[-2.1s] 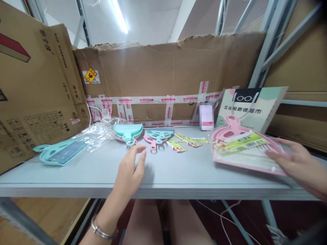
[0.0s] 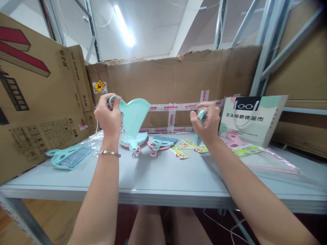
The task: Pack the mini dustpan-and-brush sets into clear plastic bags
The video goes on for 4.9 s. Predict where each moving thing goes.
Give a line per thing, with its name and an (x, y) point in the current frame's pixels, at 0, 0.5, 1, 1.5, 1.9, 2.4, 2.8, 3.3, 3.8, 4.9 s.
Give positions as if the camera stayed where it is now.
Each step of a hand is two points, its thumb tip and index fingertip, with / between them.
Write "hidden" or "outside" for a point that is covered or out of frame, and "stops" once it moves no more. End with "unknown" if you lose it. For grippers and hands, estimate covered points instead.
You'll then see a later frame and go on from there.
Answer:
teal dustpan: (134, 116) (165, 146) (166, 147) (168, 146) (168, 145) (168, 146) (165, 145) (166, 145) (163, 133) (155, 128)
teal mini brush: (200, 126) (205, 133) (211, 134) (168, 145) (167, 144) (167, 148) (165, 145) (165, 145) (163, 131) (154, 126)
yellow-green paper label: (197, 147) (197, 147) (197, 147) (197, 147) (197, 147) (197, 147) (197, 147) (197, 147) (197, 147) (190, 113)
left hand: (119, 99)/(118, 97) (169, 118)/(168, 116) (165, 132)/(164, 111) (162, 122)/(165, 112) (169, 130)/(169, 114) (167, 131)/(167, 132) (163, 128)/(161, 133) (163, 128)/(162, 132) (154, 124)/(156, 126) (149, 120)/(148, 123)
right hand: (192, 113)/(193, 109) (206, 102)/(202, 105) (207, 105)/(215, 109) (160, 123)/(167, 124) (167, 121)/(172, 118) (166, 127)/(169, 116) (165, 134)/(163, 129) (164, 129)/(164, 134) (181, 121)/(181, 123) (188, 118)/(190, 121)

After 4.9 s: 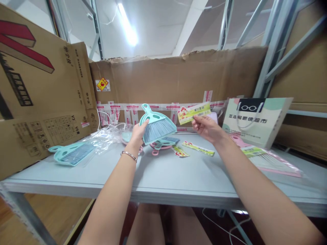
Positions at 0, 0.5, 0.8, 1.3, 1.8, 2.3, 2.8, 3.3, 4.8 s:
teal dustpan: (157, 127) (163, 123) (164, 121) (172, 124) (176, 126) (163, 138) (167, 136) (171, 129) (164, 127)
teal mini brush: (157, 125) (162, 119) (162, 117) (170, 120) (173, 121) (159, 135) (164, 134) (170, 125) (163, 124)
yellow-green paper label: (194, 112) (167, 128) (167, 125) (174, 127) (177, 127) (165, 136) (169, 132) (174, 128) (164, 127)
clear plastic bag: hidden hidden hidden hidden (112, 135) (145, 120) (157, 123) hidden (164, 125)
left hand: (151, 119)/(151, 122) (159, 119)/(157, 120) (161, 124)/(154, 120) (151, 116)/(154, 122) (138, 136)/(134, 139) (139, 121)/(143, 120) (158, 126)/(162, 128) unknown
right hand: (192, 117)/(193, 120) (165, 131)/(169, 137) (167, 130)/(171, 138) (173, 130)/(175, 126) (176, 130)/(178, 128) (166, 138)/(165, 136) (168, 136)/(168, 133) (173, 132)/(174, 129) (177, 134)/(175, 132)

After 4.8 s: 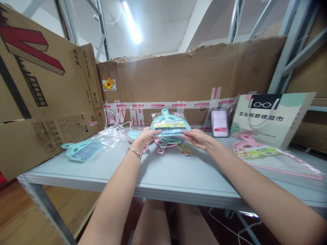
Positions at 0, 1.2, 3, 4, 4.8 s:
teal dustpan: (170, 125) (171, 122) (261, 151) (265, 150) (265, 150)
teal mini brush: (169, 122) (171, 118) (259, 146) (262, 147) (262, 147)
yellow-green paper label: (170, 125) (171, 129) (263, 158) (272, 156) (272, 156)
clear plastic bag: (170, 122) (171, 122) (262, 153) (270, 154) (270, 154)
teal dustpan: (134, 135) (134, 135) (134, 135) (180, 126) (153, 119)
left hand: (162, 131)/(161, 129) (160, 126)/(157, 120) (153, 132)/(154, 131) (160, 128)/(168, 133) (142, 118)/(142, 113)
right hand: (182, 132)/(181, 130) (181, 130)/(184, 128) (278, 148)/(287, 146) (187, 122)/(186, 121) (169, 144)/(163, 145)

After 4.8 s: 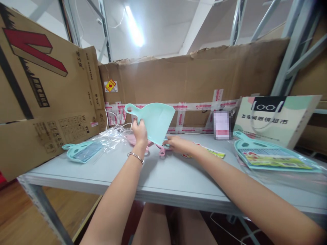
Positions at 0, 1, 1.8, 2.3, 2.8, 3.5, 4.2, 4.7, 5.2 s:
teal dustpan: (155, 121) (178, 143) (179, 148) (169, 140) (168, 137) (167, 132) (167, 124) (176, 128) (181, 122)
teal mini brush: (168, 143) (181, 142) (179, 147) (168, 138) (167, 135) (164, 132) (163, 121) (172, 123) (179, 118)
yellow-green paper label: (186, 155) (186, 155) (186, 155) (186, 155) (191, 156) (170, 125) (169, 123) (179, 129) (184, 123)
left hand: (144, 120)/(143, 115) (175, 126)/(177, 127) (178, 132)/(178, 137) (166, 125)/(165, 130) (162, 121)/(162, 127) (156, 123)/(161, 126) (168, 130)/(164, 119) (159, 120)/(160, 121) (131, 139)/(124, 126)
right hand: (170, 147)/(164, 147) (178, 123)/(183, 123) (175, 129)/(175, 129) (192, 130)/(194, 133) (186, 160)/(194, 155) (172, 130)/(171, 122) (177, 128)/(182, 122) (176, 131)/(176, 128) (182, 127)/(182, 123)

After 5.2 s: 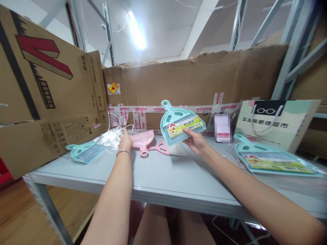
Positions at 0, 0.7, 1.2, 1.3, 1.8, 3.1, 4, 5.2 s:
teal dustpan: (181, 125) (185, 126) (182, 140) (181, 141) (178, 135) (176, 136) (174, 132) (176, 123)
teal mini brush: (179, 120) (182, 122) (177, 137) (176, 139) (174, 131) (175, 132) (173, 131) (175, 122)
yellow-green paper label: (184, 126) (191, 126) (187, 137) (186, 138) (183, 134) (174, 137) (175, 133) (169, 122)
clear plastic bag: (115, 136) (148, 124) (153, 121) (159, 121) (164, 116) (173, 131) (174, 132) (176, 122)
left hand: (132, 141)/(126, 127) (137, 123)/(137, 123) (143, 121)/(142, 123) (148, 124)/(148, 125) (141, 116)/(128, 112) (167, 137)/(165, 134) (163, 134)/(160, 135) (165, 133)/(166, 128)
right hand: (183, 129)/(183, 125) (189, 129)/(188, 125) (187, 138)/(184, 135) (186, 139)/(182, 136) (182, 135)/(179, 131) (183, 136)/(181, 135) (183, 136)/(185, 134) (187, 129)/(189, 130)

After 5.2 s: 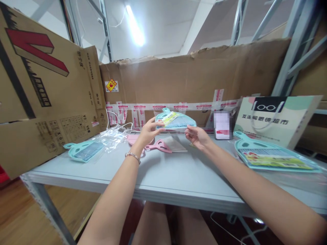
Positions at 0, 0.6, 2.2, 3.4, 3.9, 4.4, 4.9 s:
teal dustpan: (175, 120) (172, 121) (174, 126) (272, 149) (261, 151) (269, 150) (269, 150)
teal mini brush: (174, 119) (172, 119) (174, 123) (269, 147) (258, 148) (268, 148) (268, 148)
yellow-green paper label: (168, 119) (167, 120) (173, 128) (261, 146) (252, 148) (255, 146) (255, 146)
clear plastic bag: (175, 120) (172, 120) (174, 126) (273, 150) (262, 151) (272, 152) (272, 152)
pink dustpan: (133, 140) (133, 140) (133, 140) (133, 140) (132, 140) (139, 139) (181, 132)
left hand: (164, 131)/(165, 126) (160, 127)/(155, 132) (171, 141)/(159, 119) (160, 129)/(161, 128) (151, 136)/(153, 135) (147, 147)/(148, 146) (157, 132)/(164, 136)
right hand: (186, 127)/(189, 128) (179, 132)/(179, 128) (184, 136)/(186, 134) (282, 147)/(297, 156) (269, 140)/(281, 135) (173, 138)/(171, 137) unknown

